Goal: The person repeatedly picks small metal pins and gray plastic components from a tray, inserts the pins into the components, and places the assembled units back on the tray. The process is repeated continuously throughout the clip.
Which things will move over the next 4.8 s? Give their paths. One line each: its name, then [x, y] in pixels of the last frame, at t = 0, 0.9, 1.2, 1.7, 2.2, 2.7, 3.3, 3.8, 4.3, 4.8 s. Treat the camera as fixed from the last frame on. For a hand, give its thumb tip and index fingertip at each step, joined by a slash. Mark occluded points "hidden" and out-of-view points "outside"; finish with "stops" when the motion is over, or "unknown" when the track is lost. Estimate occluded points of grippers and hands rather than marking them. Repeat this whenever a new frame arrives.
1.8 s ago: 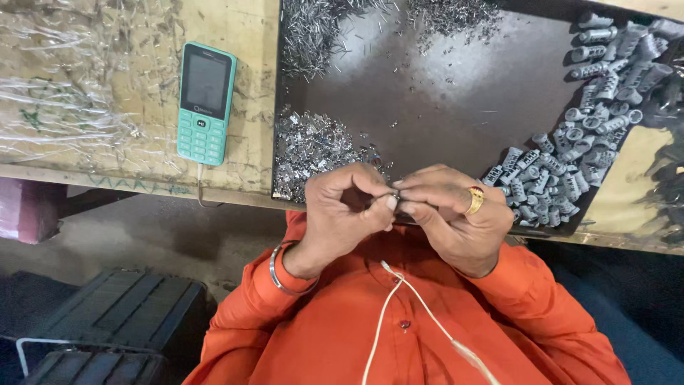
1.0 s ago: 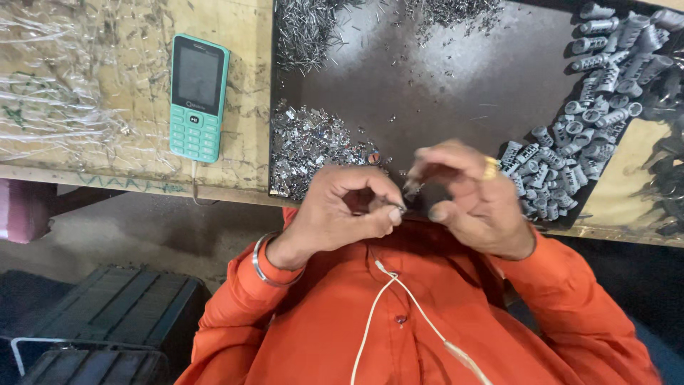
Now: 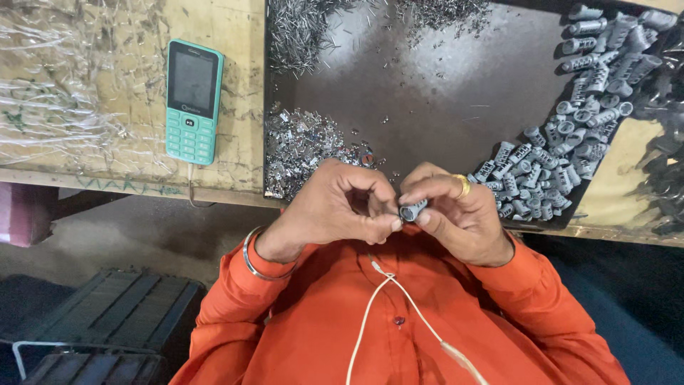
gray slotted lock cylinder: [413, 210] [406, 216] [395, 190] [375, 187] [412, 214] [409, 197] hidden hidden hidden hidden
small blue cap: hidden hidden hidden [409, 189] [426, 218] [430, 199] hidden hidden hidden hidden
black-headed keys on ring: hidden hidden hidden hidden hidden hidden [447, 208] [480, 207] [479, 211] hidden
left hand: [395, 225]/[389, 220] [389, 211]/[384, 201] [386, 199]/[383, 184] [374, 192]/[379, 179] [416, 225]/[425, 207] [429, 202]/[434, 182] [430, 209]/[437, 184] [468, 214]/[473, 189] [475, 226]/[475, 176] [368, 194]/[355, 194]
right hand: [422, 218]/[410, 206] [401, 238]/[402, 209] [387, 191]/[386, 190] [417, 190]/[417, 168] [564, 144]/[578, 136] outside [460, 199]/[466, 189] [491, 193]/[511, 202] [510, 209]/[517, 211] [408, 140]/[394, 127]

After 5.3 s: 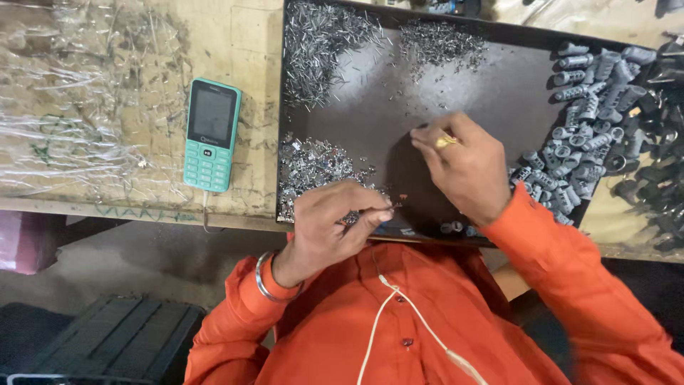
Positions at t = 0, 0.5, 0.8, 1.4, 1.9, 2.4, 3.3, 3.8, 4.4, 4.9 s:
small metal wafer stack: hidden [413, 216] [420, 215] [384, 200] [357, 178] [343, 153] [338, 145] [394, 180] [382, 197] [381, 200]
left hand: [386, 214]/[379, 208] [400, 216]/[409, 212] [412, 213]/[415, 218] [375, 199]/[380, 196] [355, 176]/[359, 178] [337, 152]/[346, 157] [330, 142]/[341, 146] [386, 179]/[394, 184] [373, 191]/[378, 185] [377, 196]/[381, 204]
right hand: [423, 147]/[426, 145] [439, 216]/[441, 206] [435, 218]/[430, 211] [347, 103]/[345, 67] [351, 71]/[364, 63] [381, 60]/[387, 51] [391, 108]/[390, 100] [448, 82]/[450, 77] [418, 154]/[419, 146] [410, 170]/[409, 161]

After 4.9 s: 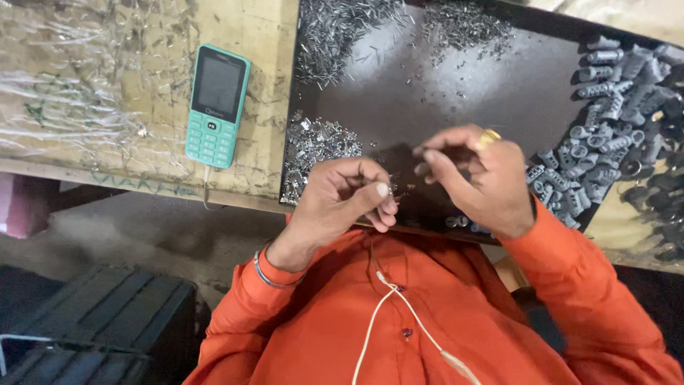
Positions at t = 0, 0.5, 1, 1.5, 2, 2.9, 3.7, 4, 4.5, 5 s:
small metal wafer stack: [388, 187] [420, 190] [402, 181] [410, 163] [427, 196] [426, 208] [429, 225] [427, 236] [434, 218] [430, 222]
left hand: [384, 183]/[387, 192] [411, 192]/[418, 193] [397, 174]/[406, 189] [410, 164]/[412, 169] [421, 194]/[424, 191] [420, 206]/[415, 207] [424, 227]/[421, 225] [420, 235]/[417, 232] [432, 217]/[429, 215] [425, 225]/[420, 221]
right hand: [421, 159]/[420, 149] [427, 191]/[428, 185] [407, 210]/[408, 196] [478, 166]/[484, 159] [438, 194]/[447, 189] [434, 212]/[443, 206] [436, 233]/[445, 217] [432, 238]/[441, 217] [450, 209]/[441, 190] [447, 227]/[444, 218]

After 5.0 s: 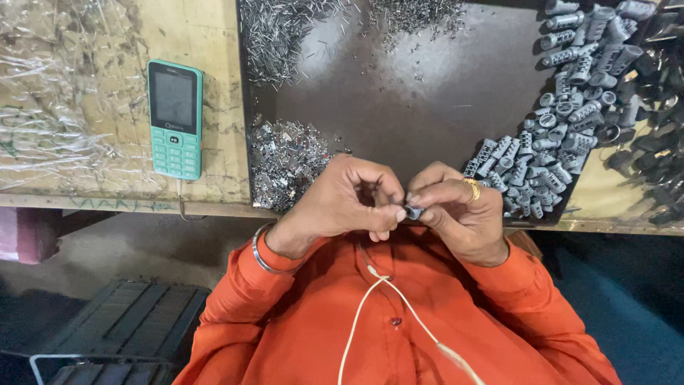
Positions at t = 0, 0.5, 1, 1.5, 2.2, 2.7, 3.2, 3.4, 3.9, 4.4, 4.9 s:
gray slotted lock cylinder: [413, 213] [410, 172] [358, 179] [402, 196] [399, 194] hidden hidden hidden hidden hidden hidden
small metal wafer stack: hidden hidden hidden hidden hidden hidden hidden hidden [377, 180] [390, 178] [385, 172]
left hand: [399, 216]/[394, 212] [403, 181]/[401, 169] [355, 180]/[358, 167] [403, 197]/[410, 184] [417, 199]/[422, 188] [415, 200]/[418, 190] [447, 224]/[454, 234] [438, 228]/[440, 242] [372, 180]/[373, 172] [380, 175]/[389, 169] [379, 169]/[385, 173]
right hand: [423, 215]/[419, 206] [420, 171]/[410, 173] [385, 198]/[375, 182] [431, 207]/[439, 202] [655, 153]/outside [448, 189]/[455, 184] [649, 116]/[648, 109] [391, 167]/[388, 137] [393, 181]/[378, 179] [425, 108]/[431, 100] [415, 97]/[420, 75]

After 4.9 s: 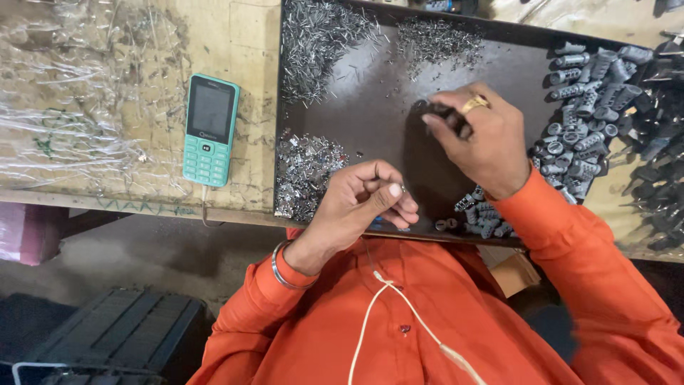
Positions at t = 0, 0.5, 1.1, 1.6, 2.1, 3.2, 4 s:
small metal wafer stack: [402, 188] [409, 182] [421, 197] [397, 189] [414, 199] [331, 212] [413, 194]
left hand: [396, 185]/[401, 189] [402, 180]/[407, 184] [414, 194]/[421, 196] [397, 185]/[403, 194] [409, 195]/[414, 204] [320, 208]/[328, 210] [406, 192]/[407, 195]
right hand: [432, 120]/[438, 101] [444, 144]/[442, 144] [428, 197]/[430, 192] [443, 206]/[452, 207] [404, 208]/[404, 189] [432, 156]/[435, 143] [444, 168]/[448, 159]

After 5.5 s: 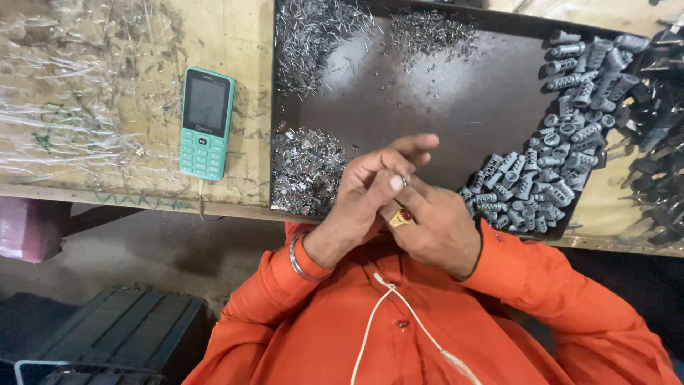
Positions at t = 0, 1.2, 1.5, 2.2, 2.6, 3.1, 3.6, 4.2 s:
gray slotted lock cylinder: hidden hidden hidden [437, 204] [424, 223] [420, 194] [376, 215] [419, 209]
small metal wafer stack: [404, 181] [414, 192] [409, 205] [419, 213] [417, 221] hidden hidden hidden
left hand: [403, 174]/[410, 183] [408, 192]/[406, 193] [403, 207]/[396, 206] [417, 214]/[414, 213] [412, 223]/[406, 221] [413, 211]/[410, 197] [369, 220]/[373, 208] [421, 215]/[429, 201]
right hand: [391, 206]/[380, 189] [424, 198]/[431, 193] [415, 204]/[418, 196] [444, 200]/[446, 185] [437, 226]/[437, 220] [421, 195]/[418, 188] [395, 222]/[394, 210] [451, 225]/[450, 216]

